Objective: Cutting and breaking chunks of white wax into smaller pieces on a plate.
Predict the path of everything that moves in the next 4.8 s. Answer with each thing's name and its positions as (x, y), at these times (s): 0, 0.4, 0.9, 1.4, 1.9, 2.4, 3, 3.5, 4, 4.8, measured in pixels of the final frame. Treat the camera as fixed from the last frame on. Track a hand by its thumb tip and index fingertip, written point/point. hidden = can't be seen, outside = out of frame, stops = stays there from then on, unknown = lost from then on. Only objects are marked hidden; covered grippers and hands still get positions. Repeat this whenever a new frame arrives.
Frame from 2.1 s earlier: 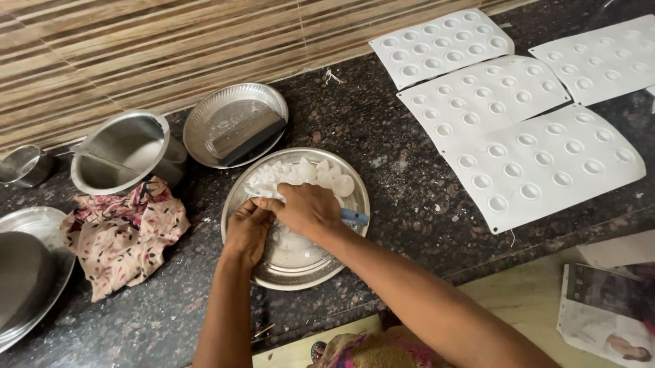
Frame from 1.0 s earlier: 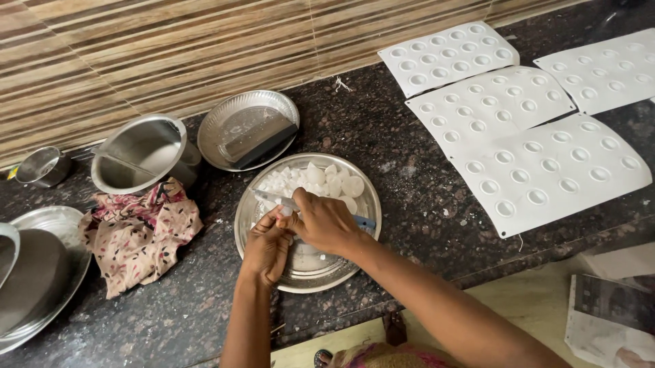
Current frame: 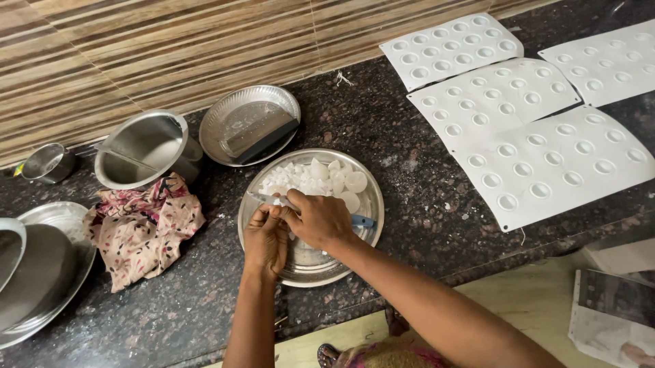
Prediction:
small knife with blue handle: (311, 209) (310, 210) (294, 207) (320, 201) (323, 203) (317, 203) (315, 199) (309, 202) (306, 200) (317, 205)
left hand: (275, 207)/(276, 202) (273, 205)/(273, 201) (267, 206)/(265, 192) (275, 213)/(270, 192) (285, 210)/(287, 196) (285, 211)/(285, 207) (282, 208)/(280, 196) (280, 205)/(286, 199) (279, 205)/(289, 199) (280, 205)/(283, 195)
right hand: (274, 208)/(296, 209) (273, 205)/(294, 212) (268, 198)/(274, 212) (307, 216)/(314, 192) (287, 211)/(310, 196) (284, 210)/(305, 199) (279, 216)/(307, 198) (282, 203)/(299, 200) (280, 203)/(302, 211) (280, 202)/(306, 212)

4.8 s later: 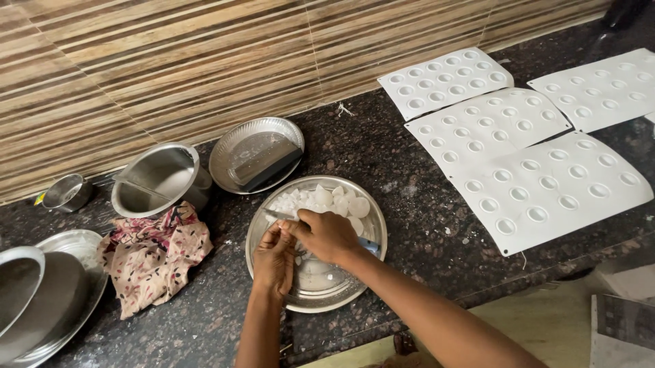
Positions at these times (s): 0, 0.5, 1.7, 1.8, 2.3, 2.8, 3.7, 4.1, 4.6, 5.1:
small knife with blue handle: (319, 229) (333, 219) (315, 228) (315, 228) (317, 230) (320, 230) (335, 209) (332, 211) (313, 223) (315, 229)
left hand: (284, 229)/(287, 220) (287, 230)/(285, 214) (284, 231)/(288, 228) (285, 232)/(285, 232) (284, 232)/(282, 234) (283, 232)/(282, 233) (280, 229)/(281, 214) (281, 229)/(284, 215) (289, 233)/(288, 218) (285, 232)/(287, 223)
right hand: (284, 226)/(309, 235) (302, 217)/(316, 221) (285, 236)/(305, 228) (286, 236)/(305, 230) (288, 235)/(304, 229) (289, 236)/(306, 232) (303, 198)/(322, 215) (298, 213)/(319, 213) (292, 235)/(308, 223) (286, 235)/(303, 228)

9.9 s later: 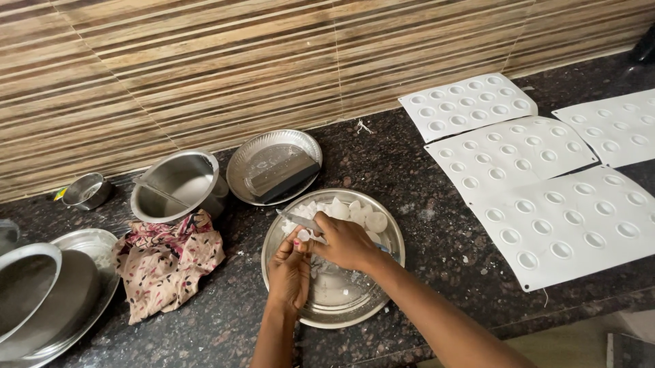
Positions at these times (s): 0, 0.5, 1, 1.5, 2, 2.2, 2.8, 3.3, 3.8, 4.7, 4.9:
left hand: (301, 243)/(302, 227) (301, 240)/(305, 229) (301, 243)/(303, 232) (296, 241)/(300, 235) (297, 242)/(297, 241) (296, 243)/(300, 230) (299, 244)/(297, 228) (301, 242)/(304, 229) (297, 240)/(305, 230) (298, 240)/(303, 237) (300, 239)/(306, 228)
right hand: (303, 246)/(323, 231) (301, 245)/(320, 231) (298, 247)/(321, 238) (299, 247)/(315, 240) (296, 247)/(309, 239) (296, 248)/(307, 238) (300, 253)/(318, 231) (305, 246)/(318, 229) (297, 244)/(317, 235) stops

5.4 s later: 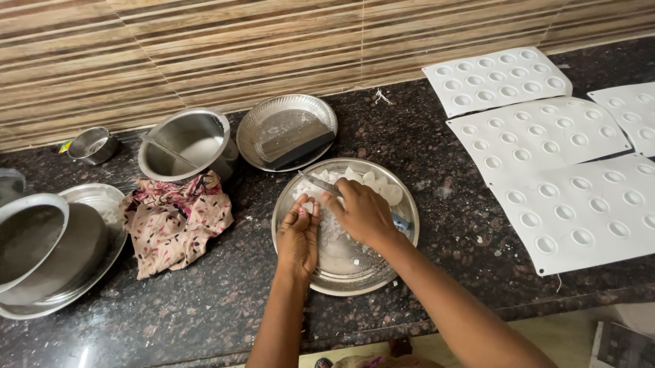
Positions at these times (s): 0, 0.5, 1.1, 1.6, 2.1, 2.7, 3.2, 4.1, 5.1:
small knife with blue handle: (353, 199) (369, 233) (361, 252) (355, 253) (355, 251) (348, 248) (348, 259) (346, 259) (355, 266)
left hand: (303, 209)/(307, 197) (321, 218)/(319, 210) (319, 242)/(314, 237) (318, 242)/(316, 240) (318, 240)/(315, 240) (316, 241)/(313, 245) (312, 245)/(311, 248) (317, 248)/(317, 248) (320, 250)/(318, 248)
right hand: (324, 194)/(339, 193) (350, 214)/(350, 201) (357, 254)/(350, 242) (352, 257)/(345, 241) (354, 252)/(339, 235) (347, 249)/(340, 243) (344, 256)/(337, 249) (331, 250)/(329, 247) (349, 265)/(345, 259)

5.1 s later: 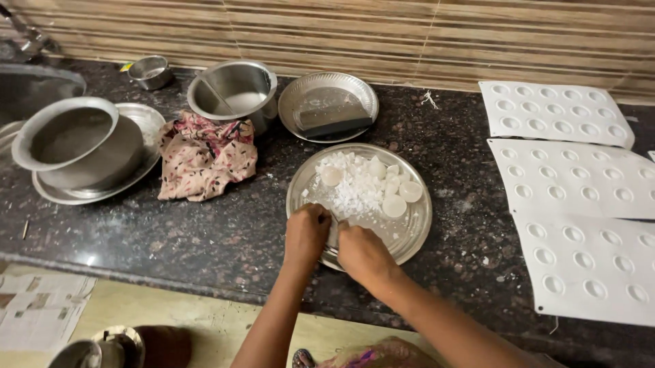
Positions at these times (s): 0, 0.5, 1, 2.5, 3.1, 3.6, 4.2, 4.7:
small knife with blue handle: (353, 241) (351, 251) (358, 244) (350, 234) (365, 233) (356, 239) stops
right hand: (348, 238)/(347, 233) (342, 226)/(340, 223) (341, 219)/(338, 218) (341, 225)/(339, 223) (357, 227)/(357, 217) (352, 235)/(351, 229) (353, 233)/(354, 228) (350, 237)/(350, 226)

